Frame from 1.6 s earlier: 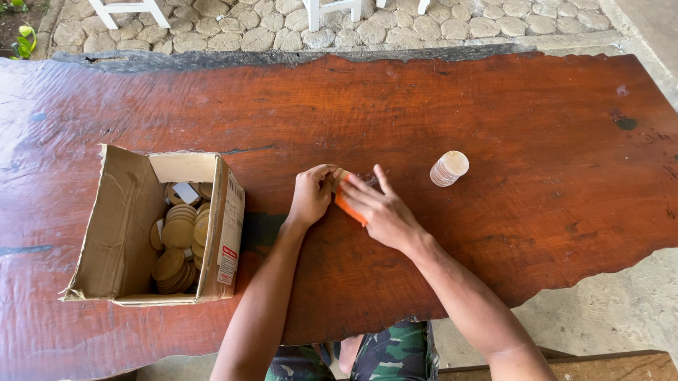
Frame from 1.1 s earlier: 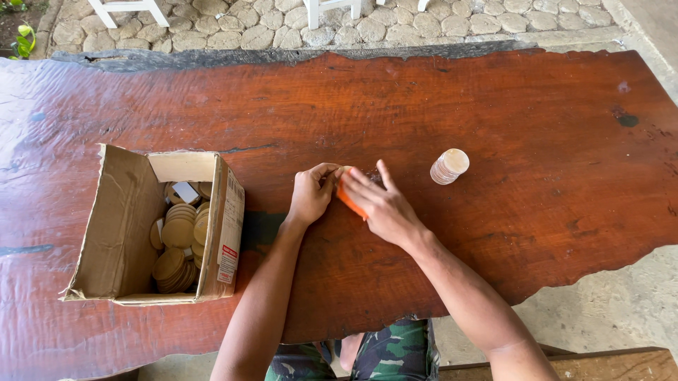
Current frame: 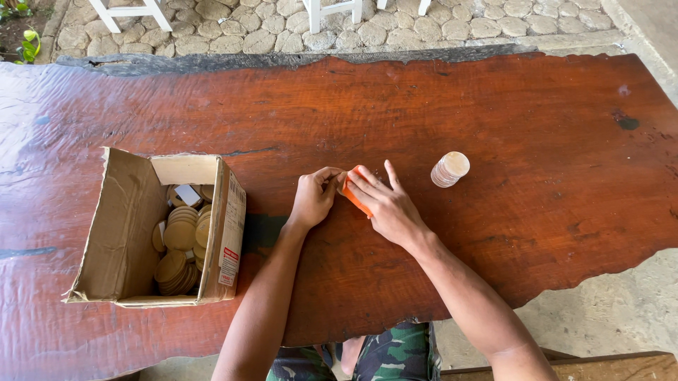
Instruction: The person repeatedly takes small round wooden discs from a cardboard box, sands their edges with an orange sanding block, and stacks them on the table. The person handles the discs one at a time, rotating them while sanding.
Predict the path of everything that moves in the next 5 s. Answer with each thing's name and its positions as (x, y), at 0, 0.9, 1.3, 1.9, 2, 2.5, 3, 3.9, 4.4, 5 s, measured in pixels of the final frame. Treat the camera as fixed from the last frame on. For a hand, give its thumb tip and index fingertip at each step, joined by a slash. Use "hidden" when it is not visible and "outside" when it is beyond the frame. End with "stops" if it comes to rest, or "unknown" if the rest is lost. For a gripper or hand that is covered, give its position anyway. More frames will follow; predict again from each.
right hand: (371, 210)/(348, 184) (363, 213)/(341, 198) (367, 210)/(343, 190) (363, 215)/(340, 198) (368, 210)/(344, 187) (365, 214)/(341, 194) (365, 211)/(343, 192) (365, 214)/(342, 193) (370, 211)/(346, 183) (363, 215)/(340, 196)

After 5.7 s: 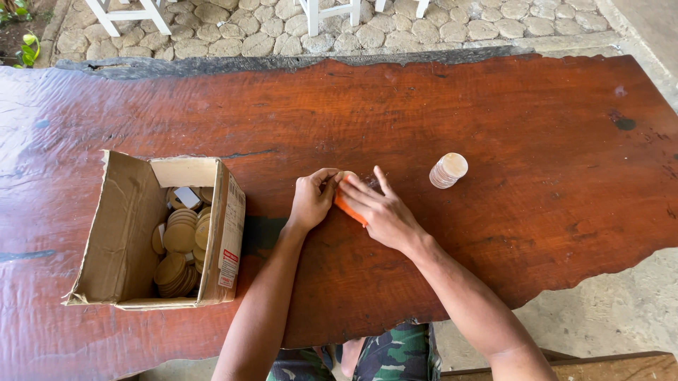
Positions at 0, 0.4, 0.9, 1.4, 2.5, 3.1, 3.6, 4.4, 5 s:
orange sandpaper: (350, 206) (354, 199) (356, 208) (358, 211) (358, 211) (358, 211) (355, 205) (350, 187) (361, 193)
small round wooden disc: (345, 178) (341, 178) (338, 168) (356, 189) (458, 166) stops
left hand: (337, 176)/(344, 174) (332, 173)/(337, 171) (326, 165)/(331, 163) (352, 181)/(356, 181) (328, 163)/(334, 171) (327, 164)/(333, 171) (323, 163)/(329, 169) (334, 257)/(336, 243) (202, 242)/(193, 225)
right hand: (365, 216)/(340, 194) (369, 214)/(345, 186) (348, 251)/(351, 193) (349, 208)/(356, 174) (446, 170)/(472, 158) (427, 168)/(460, 145) (344, 243)/(347, 195) (359, 214)/(341, 194) (350, 205)/(338, 193)

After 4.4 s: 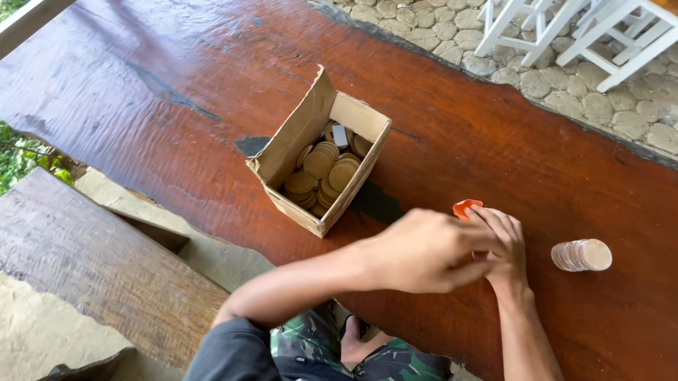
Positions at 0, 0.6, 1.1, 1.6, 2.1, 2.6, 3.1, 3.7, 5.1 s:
orange sandpaper: (467, 211) (474, 222) (477, 224) (476, 222) (491, 220) (501, 205) (502, 198) (484, 204) (493, 204)
small round wooden disc: hidden hidden hidden (365, 146) (474, 254) (484, 206) (486, 203) (483, 195) (482, 196)
left hand: (487, 264)/(493, 253) (336, 179)/(339, 162) (348, 177)/(344, 170) (357, 147)/(355, 147) (462, 251)/(469, 250) (482, 203)/(480, 202) (481, 199)/(476, 202) (476, 196)/(471, 198) (475, 196)/(471, 198)
right hand: (471, 240)/(469, 212) (469, 227)/(466, 210) (470, 221)/(465, 208) (467, 219)/(471, 200) (496, 220)/(499, 203) (516, 220)/(515, 203) (511, 224)/(504, 201) (496, 235)/(481, 209) (503, 239)/(491, 208)

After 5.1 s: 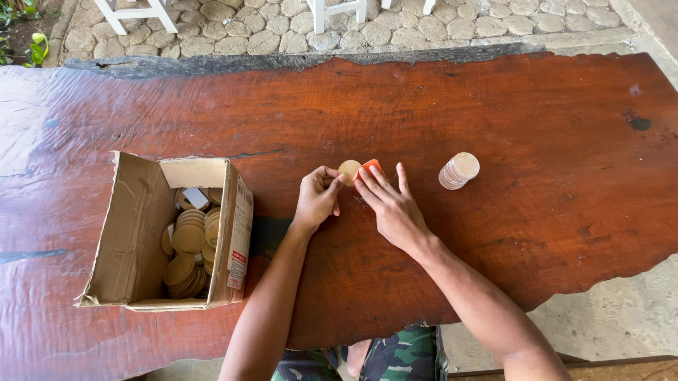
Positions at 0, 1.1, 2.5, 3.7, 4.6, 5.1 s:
orange sandpaper: (368, 170) (364, 173) (368, 175) (349, 189) (366, 173) (353, 186)
right hand: (382, 202)/(356, 183) (378, 205)/(352, 188) (383, 202)/(359, 179) (372, 213)/(343, 200) (387, 199)/(360, 179) (379, 209)/(345, 198)

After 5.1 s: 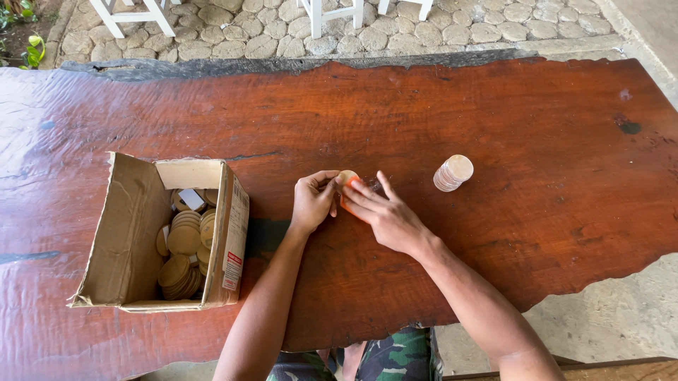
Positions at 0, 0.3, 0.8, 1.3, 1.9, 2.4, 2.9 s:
orange sandpaper: (350, 188) (360, 179) (348, 189) (361, 177) (349, 188) (361, 177) (350, 188)
right hand: (375, 210)/(341, 199) (382, 202)/(350, 186) (373, 211)/(341, 202) (383, 202)/(352, 184) (374, 211)/(342, 203) (384, 203)/(352, 185) (373, 210)/(341, 205)

